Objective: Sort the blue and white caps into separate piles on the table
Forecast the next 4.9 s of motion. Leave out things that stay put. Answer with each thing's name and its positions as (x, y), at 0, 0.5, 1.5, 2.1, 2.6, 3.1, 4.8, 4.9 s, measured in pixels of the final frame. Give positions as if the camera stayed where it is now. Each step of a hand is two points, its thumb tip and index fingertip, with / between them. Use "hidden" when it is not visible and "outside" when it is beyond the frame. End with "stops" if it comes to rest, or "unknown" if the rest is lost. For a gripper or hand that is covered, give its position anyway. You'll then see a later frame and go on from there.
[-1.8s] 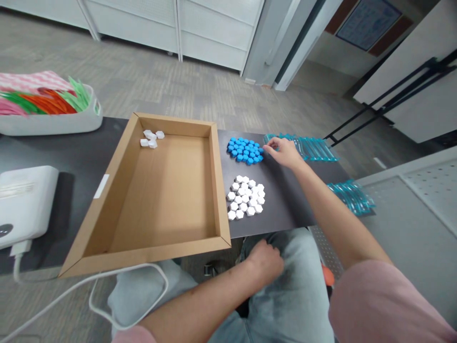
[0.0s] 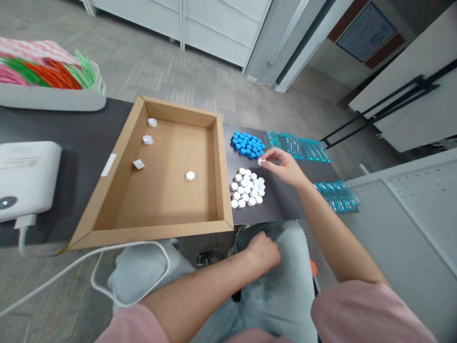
white hexagonal cap: (261, 162) (260, 175) hidden hidden hidden hidden hidden hidden
white hexagonal cap: (190, 175) (190, 175) (273, 178) hidden hidden hidden hidden hidden
white hexagonal cap: (139, 165) (139, 165) (139, 165) (139, 165) (158, 220) (277, 192) hidden hidden
white hexagonal cap: (148, 140) (148, 140) (148, 140) (148, 140) (148, 140) (148, 140) (275, 177) (274, 176)
right hand: (257, 162)/(262, 161) (250, 160)/(252, 159) (269, 183)/(268, 171) (190, 167)/(175, 158) (155, 222)/(153, 226) (274, 193)/(277, 191) (273, 177)/(279, 176) (272, 177)/(278, 177)

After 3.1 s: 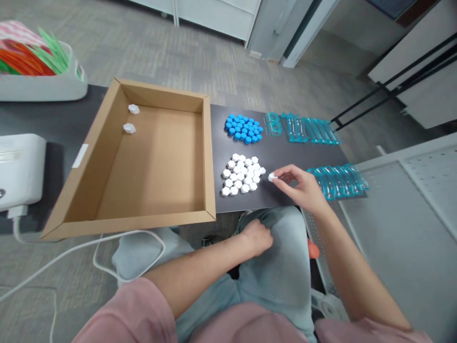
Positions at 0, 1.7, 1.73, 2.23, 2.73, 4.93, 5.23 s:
white hexagonal cap: (129, 128) (271, 162) (270, 161) hidden hidden hidden hidden
white hexagonal cap: (134, 109) (134, 109) (134, 109) (134, 109) (137, 125) hidden hidden
left hand: (264, 245)/(263, 244) (263, 246)/(263, 243) (263, 246)/(263, 243) (264, 242)/(262, 243) (268, 233)/(266, 237) unknown
right hand: (269, 179)/(273, 177) (268, 162)/(276, 161) (267, 162)/(276, 162) (212, 134)/(221, 135) (135, 133)/(133, 132) (267, 159)/(262, 158) (268, 157)/(260, 152)

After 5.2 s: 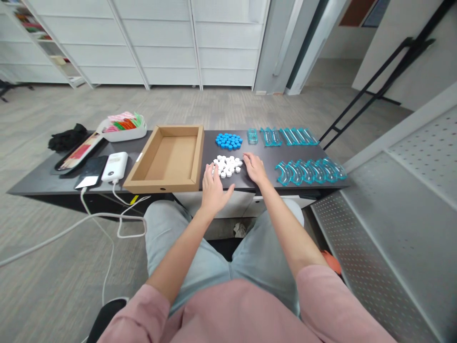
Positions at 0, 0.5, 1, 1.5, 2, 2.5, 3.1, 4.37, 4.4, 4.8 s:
left hand: (233, 181)/(219, 162) (237, 175)/(214, 154) (240, 172)/(223, 150) (238, 168)/(228, 152) (239, 206)/(246, 191) (186, 226)/(192, 219) (191, 240)/(195, 233) (212, 240)/(217, 235) stops
right hand: (244, 156)/(241, 154) (242, 157)/(238, 154) (241, 157)/(235, 155) (241, 156)/(236, 157) (250, 154)/(243, 155) (252, 153)/(246, 156) (247, 158)/(246, 161) (242, 160)/(245, 152) (246, 155)/(248, 151) (261, 147)/(259, 153)

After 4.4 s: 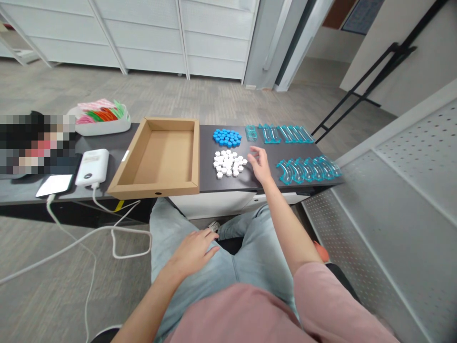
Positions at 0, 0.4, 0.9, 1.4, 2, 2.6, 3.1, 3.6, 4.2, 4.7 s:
handful of white caps: hidden hidden (235, 169) (236, 167) (239, 165) (242, 165) (231, 150) (160, 170) (153, 169) (153, 169)
right hand: (247, 154)/(249, 149) (263, 146)/(260, 152) (229, 176)/(229, 161) (230, 174)/(232, 158) (234, 168)/(232, 161) (238, 165)/(235, 163) (226, 148)/(229, 148) (167, 154)/(168, 155) (220, 175)/(220, 157) (225, 168)/(224, 161)

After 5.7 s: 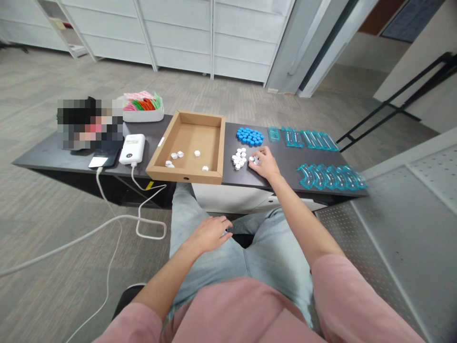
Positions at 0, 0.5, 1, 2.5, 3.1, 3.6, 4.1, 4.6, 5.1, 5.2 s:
handful of white caps: (254, 159) (260, 152) (222, 132) (187, 152) (187, 152) (187, 152) (187, 152) hidden hidden hidden
handful of white caps: (239, 158) (239, 158) (239, 158) (238, 161) (244, 152) (248, 147) (237, 137) (181, 153) hidden hidden
right hand: (251, 162)/(250, 159) (256, 153)/(255, 151) (209, 135)/(209, 134) (232, 161)/(234, 160) (237, 150)/(243, 155) (242, 140)/(248, 149) (231, 127)/(235, 138) (217, 135)/(216, 140) (226, 165)/(226, 155) (224, 162)/(223, 157)

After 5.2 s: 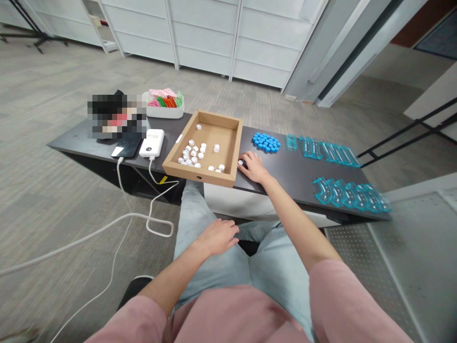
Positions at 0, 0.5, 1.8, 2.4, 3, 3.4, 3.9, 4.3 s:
white hexagonal cap: (241, 163) (252, 151) (228, 155) stops
white hexagonal cap: (262, 173) (262, 173) (253, 169) (209, 153) stops
white cable: (159, 220) (159, 220) (159, 220) (159, 220) (159, 220) (125, 176) (146, 170) (144, 169)
left hand: (236, 242)/(242, 237) (237, 241)/(239, 240) (238, 242)/(239, 240) (236, 242)/(238, 238) (220, 200)/(223, 204) (169, 127)/(171, 125) (184, 143)/(184, 147) (183, 147)/(183, 147)
right hand: (237, 165)/(237, 161) (242, 146)/(244, 152) (246, 170)/(246, 169) (230, 167)/(230, 168) (261, 152)/(268, 140) (259, 153)/(264, 143) (258, 153)/(259, 146) (258, 155)/(259, 150)

